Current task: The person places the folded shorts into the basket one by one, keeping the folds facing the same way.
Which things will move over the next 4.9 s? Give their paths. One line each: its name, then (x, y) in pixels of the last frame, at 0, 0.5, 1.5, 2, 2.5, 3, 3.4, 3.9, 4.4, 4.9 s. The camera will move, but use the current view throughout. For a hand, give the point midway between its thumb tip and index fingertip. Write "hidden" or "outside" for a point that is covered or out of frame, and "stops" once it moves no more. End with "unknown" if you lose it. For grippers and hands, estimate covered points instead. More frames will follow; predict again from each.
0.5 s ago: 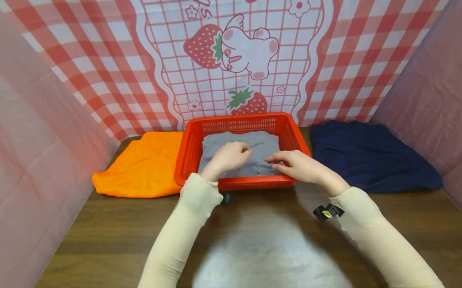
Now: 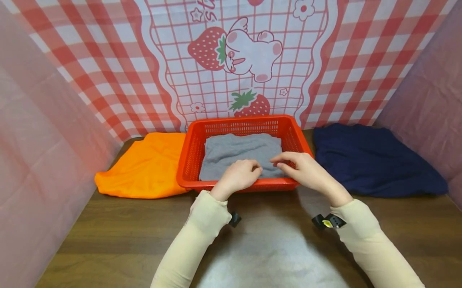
left hand: (267, 169) (267, 169) (268, 167) (279, 168) (304, 181) (320, 195) (326, 203) (330, 209) (332, 207) (334, 205)
right hand: (278, 164) (280, 164) (292, 161) (295, 160) (309, 151) (320, 148) (332, 149) (345, 152) (354, 156) (366, 160)

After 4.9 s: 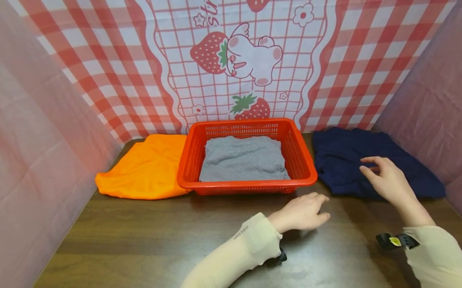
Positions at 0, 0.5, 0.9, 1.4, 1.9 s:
left hand: (333, 207) (336, 201) (336, 196) (343, 197) (338, 190)
right hand: (364, 162) (377, 168) (386, 171) (399, 169) (414, 170)

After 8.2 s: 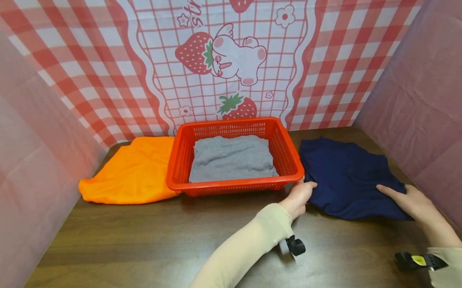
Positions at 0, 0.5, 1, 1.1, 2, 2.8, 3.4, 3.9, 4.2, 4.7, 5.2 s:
navy blue folded shorts: (351, 179) (351, 181) (349, 182) (349, 182) (351, 183) (356, 185) (363, 187) (364, 182) (363, 178) (365, 173) (364, 166)
left hand: (314, 177) (313, 174) (315, 177) (315, 179) (323, 180) (332, 178) (338, 177) (337, 171) (335, 168) (333, 163) (327, 151)

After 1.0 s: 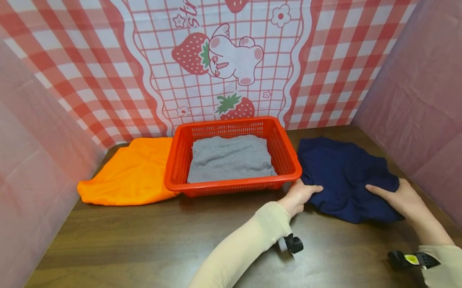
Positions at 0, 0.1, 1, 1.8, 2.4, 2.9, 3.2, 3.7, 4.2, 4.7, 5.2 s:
navy blue folded shorts: (347, 180) (347, 180) (349, 181) (353, 183) (360, 186) (361, 180) (360, 177) (362, 172) (360, 164) (350, 157) (343, 152)
left hand: (313, 176) (313, 178) (321, 179) (330, 176) (336, 176) (334, 170) (333, 166) (330, 161) (324, 149) (312, 142) (301, 136)

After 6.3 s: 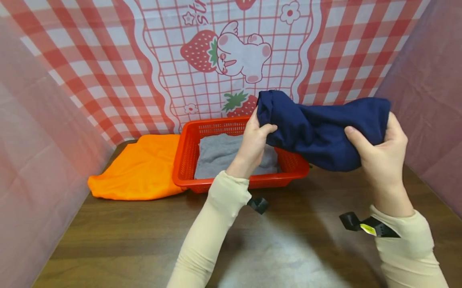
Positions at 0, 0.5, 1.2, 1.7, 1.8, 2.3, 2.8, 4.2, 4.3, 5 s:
navy blue folded shorts: (323, 132) (305, 129) (284, 125) (271, 124) (268, 124) (257, 124) (247, 121) (243, 135) (242, 136) (240, 142)
left hand: (276, 111) (262, 111) (245, 106) (235, 107) (232, 107) (225, 108) (220, 106) (215, 126) (213, 128) (211, 142)
right hand: (357, 119) (338, 117) (319, 111) (304, 110) (301, 110) (290, 110) (280, 103) (278, 121) (278, 124) (275, 133)

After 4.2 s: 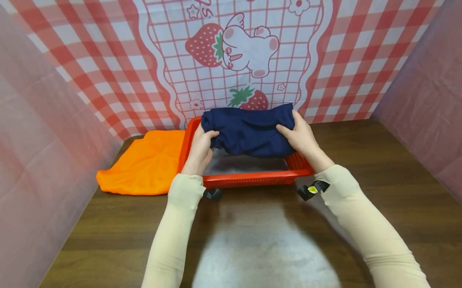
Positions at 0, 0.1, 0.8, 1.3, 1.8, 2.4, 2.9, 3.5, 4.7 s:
navy blue folded shorts: (249, 132) (248, 133) (246, 139) (245, 143) (242, 146) (246, 145) stops
left hand: (220, 122) (218, 125) (216, 139) (219, 138) (213, 144) (217, 159) (216, 148) (226, 162) (241, 152)
right hand: (285, 118) (285, 120) (281, 130) (279, 134) (275, 137) (279, 146) (283, 142) (269, 154) (268, 158)

